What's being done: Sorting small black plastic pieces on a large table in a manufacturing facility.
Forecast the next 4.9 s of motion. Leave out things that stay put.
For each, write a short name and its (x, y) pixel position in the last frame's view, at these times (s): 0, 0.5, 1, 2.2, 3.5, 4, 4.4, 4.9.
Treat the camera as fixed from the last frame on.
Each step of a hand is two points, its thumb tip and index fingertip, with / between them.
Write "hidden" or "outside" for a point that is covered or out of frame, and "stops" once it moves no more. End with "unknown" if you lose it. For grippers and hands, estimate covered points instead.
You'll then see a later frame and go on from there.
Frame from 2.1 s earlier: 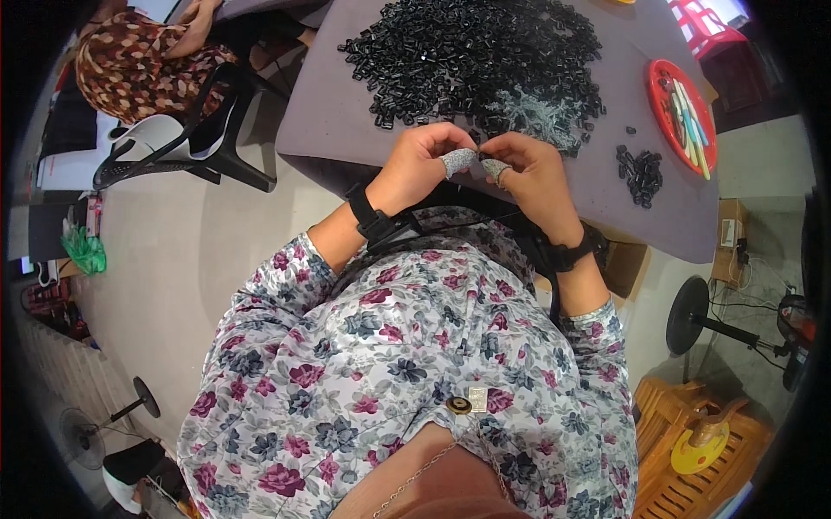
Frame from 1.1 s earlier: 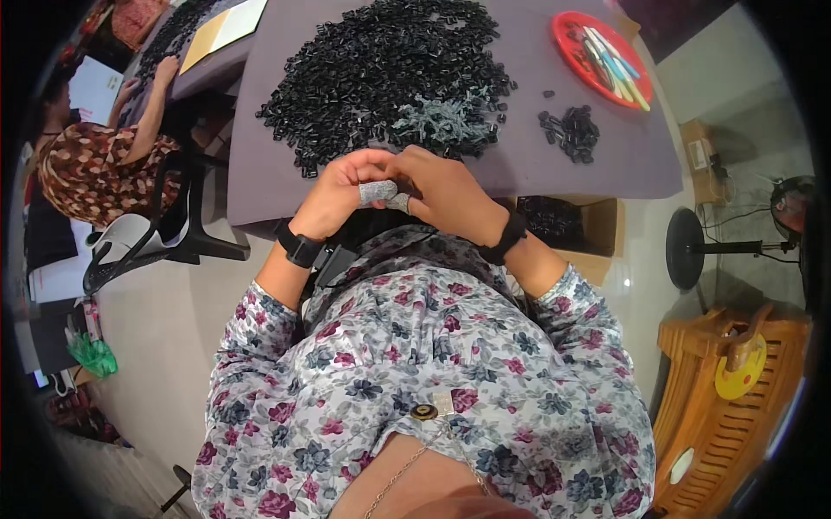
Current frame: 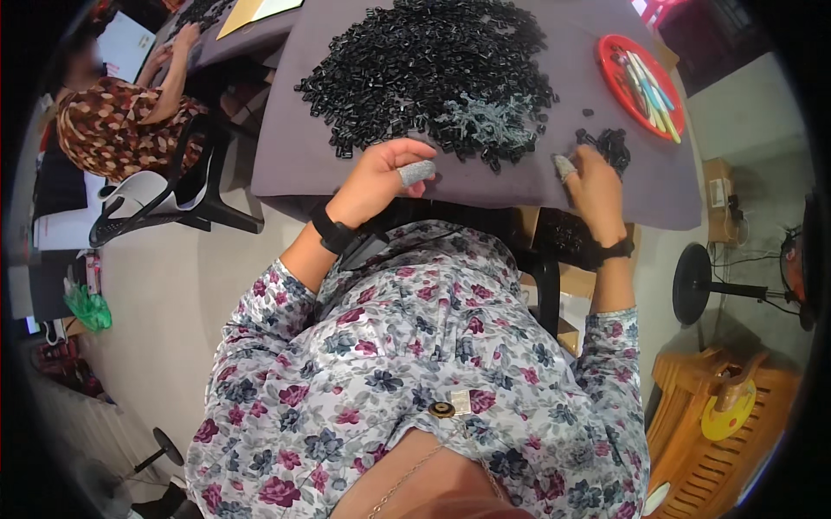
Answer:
left hand: (426, 169)/(435, 154) (421, 150)/(444, 133) (400, 159)/(426, 135) (407, 167)/(440, 145) (423, 164)/(433, 153) (423, 160)/(431, 157) (418, 147)/(429, 129) (430, 174)/(450, 161)
right hand: (561, 164)/(573, 158) (510, 167)/(516, 139) (478, 150)/(464, 120) (474, 159)/(457, 144) (471, 167)/(462, 147) (444, 166)/(437, 155) (521, 148)/(505, 128) (505, 174)/(488, 157)

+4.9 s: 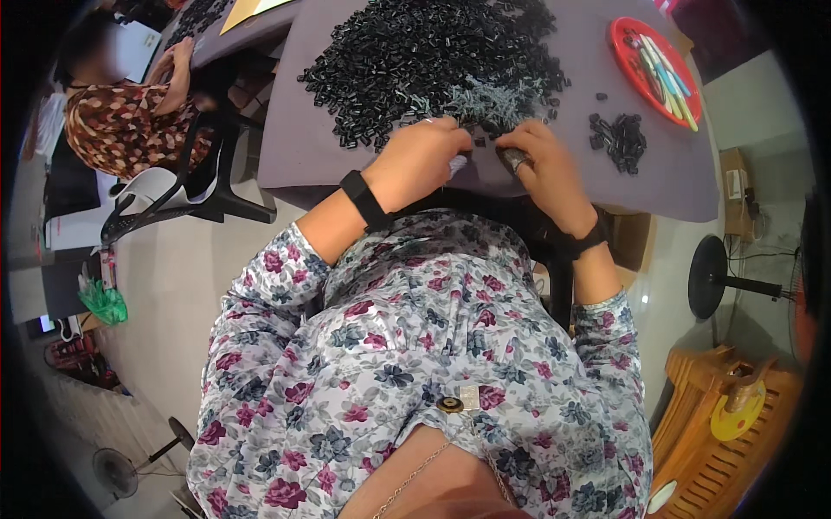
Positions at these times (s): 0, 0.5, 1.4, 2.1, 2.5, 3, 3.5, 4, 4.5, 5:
left hand: (444, 161)/(464, 147) (442, 157)/(463, 146) (420, 155)/(434, 142) (424, 149)/(436, 142) (424, 145)/(435, 140) (423, 145)/(435, 141) (421, 141)/(432, 138) (422, 148)/(430, 148) (431, 150)/(439, 147) (427, 140)/(438, 134)
right hand: (521, 161)/(503, 143) (513, 158)/(504, 142) (490, 150)/(470, 133) (465, 158)/(458, 145) (464, 154)/(456, 138) (454, 155)/(446, 140) (453, 148)/(448, 137) (460, 157)/(450, 144) (454, 153)/(449, 142) (451, 145)/(447, 132)

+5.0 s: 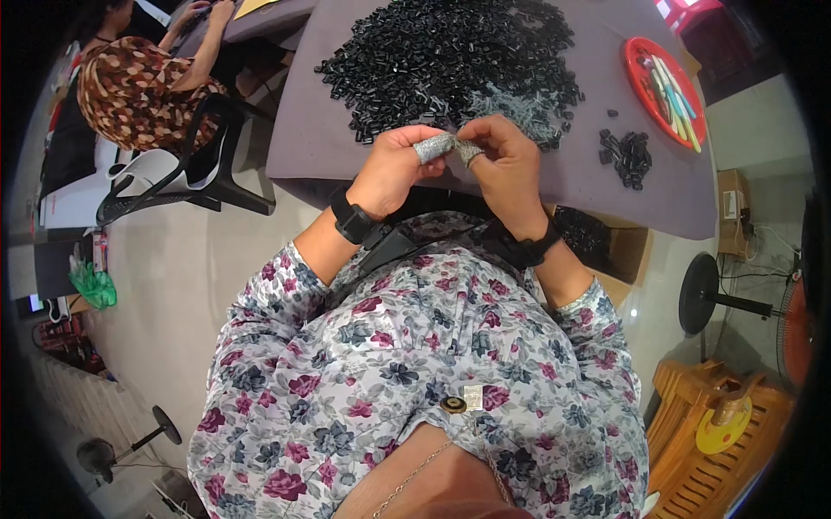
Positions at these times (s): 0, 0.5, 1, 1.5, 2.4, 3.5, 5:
small black plastic piece: hidden hidden hidden hidden (434, 135) (447, 147) hidden
left hand: (440, 142)/(451, 137) (439, 140)/(446, 134) (443, 159)/(452, 149) (409, 144)/(416, 138) (404, 136)/(410, 131) (431, 149)/(436, 142) (444, 195)/(471, 168)
right hand: (464, 148)/(462, 136) (472, 147)/(468, 134) (471, 166)/(461, 147) (469, 134)/(456, 120) (453, 142)/(437, 129) (468, 159)/(455, 143) (463, 212)/(463, 194)

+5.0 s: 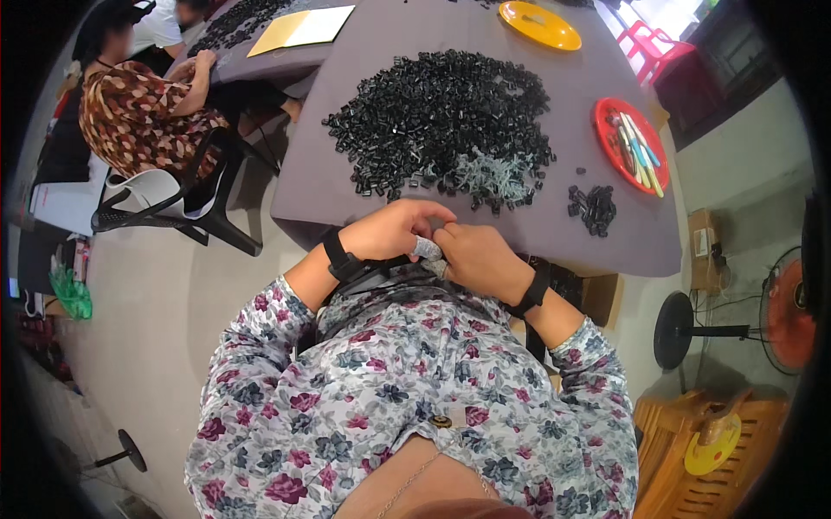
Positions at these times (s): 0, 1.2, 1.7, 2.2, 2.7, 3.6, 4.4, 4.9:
left hand: (427, 247)/(452, 223) (440, 234)/(450, 218) (391, 190)/(418, 175) (392, 200)/(413, 186) (430, 215)/(454, 199) (409, 218)/(432, 201) (405, 212)/(418, 204) (410, 204)/(413, 202)
right hand: (444, 263)/(445, 247) (461, 251)/(478, 245) (576, 213)/(582, 202) (498, 227)/(486, 209) (503, 223)/(489, 202) (482, 220)/(468, 201) (490, 221)/(476, 201) (470, 208)/(459, 191)

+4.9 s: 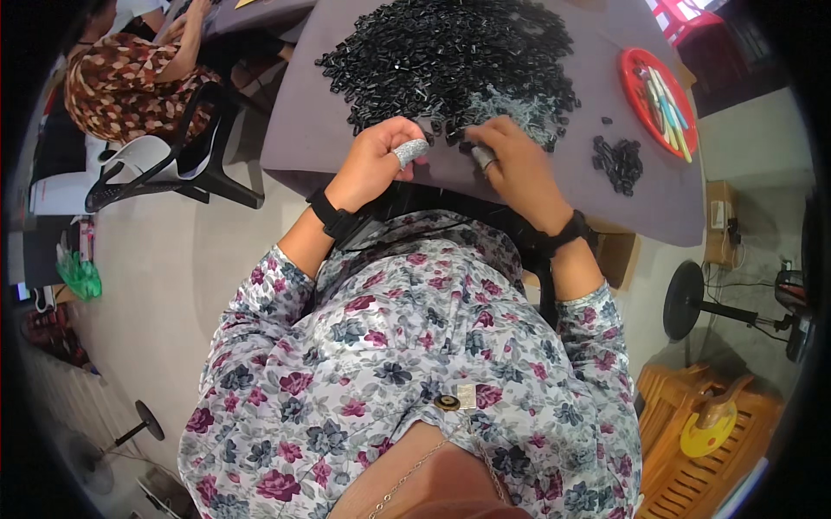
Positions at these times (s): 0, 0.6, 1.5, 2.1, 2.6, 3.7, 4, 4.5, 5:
small black plastic piece: hidden (430, 143) (446, 156) (445, 153) (455, 151) (461, 130) (438, 130) (435, 136) (456, 146)
small black plastic piece: hidden hidden hidden hidden hidden (455, 158) (448, 157) (458, 153) (473, 147)
left hand: (419, 146)/(423, 144) (414, 154)/(429, 145) (434, 157)/(445, 149) (433, 155)/(444, 148) (446, 153)/(458, 147) (445, 129)/(453, 125) (428, 130)/(436, 125) (426, 136)/(434, 131) (440, 150)/(452, 141)
right hand: (487, 152)/(474, 133) (504, 159)/(491, 143) (463, 165)/(459, 152) (466, 159)/(457, 147) (470, 159)/(460, 138) (481, 139)/(477, 127) (465, 165)/(451, 147) (471, 159)/(463, 145) (476, 155)/(471, 140)

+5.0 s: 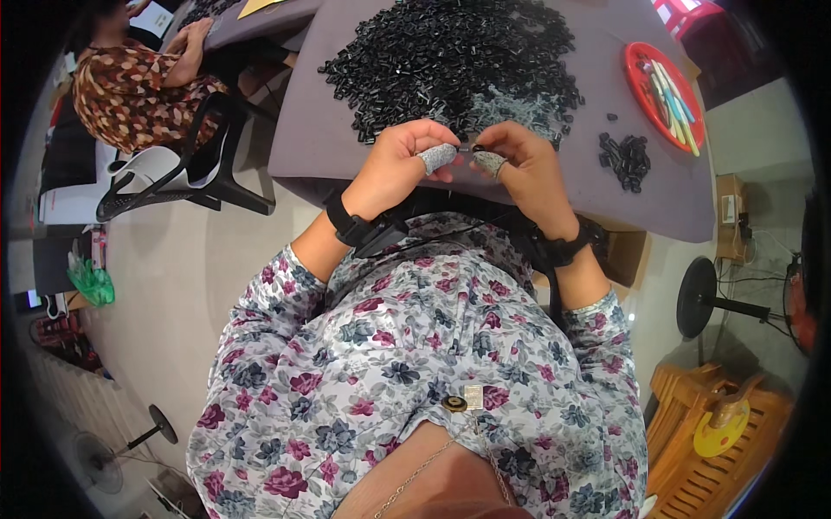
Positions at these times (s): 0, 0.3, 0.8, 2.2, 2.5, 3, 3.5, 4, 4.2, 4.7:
clump of small grey plastic pieces: (517, 113) (517, 113) (517, 113) (517, 113) (517, 113) (517, 113) (517, 113) (490, 152) (474, 146) (504, 134)
left hand: (445, 152)/(457, 143) (446, 151)/(460, 144) (452, 153)/(462, 145) (475, 218)/(501, 185) (481, 200)/(501, 170) (469, 217)/(492, 178) (424, 183)/(459, 163) (426, 175)/(449, 162) (417, 170)/(445, 152) (389, 195)/(413, 173)
right hand: (481, 156)/(476, 142) (482, 153)/(481, 142) (477, 157)/(473, 143) (491, 232)/(492, 209) (495, 215)/(492, 193) (478, 234)/(484, 214) (604, 173)/(615, 158) (505, 186)/(509, 150) (490, 160)/(489, 130) (490, 177)/(467, 160)

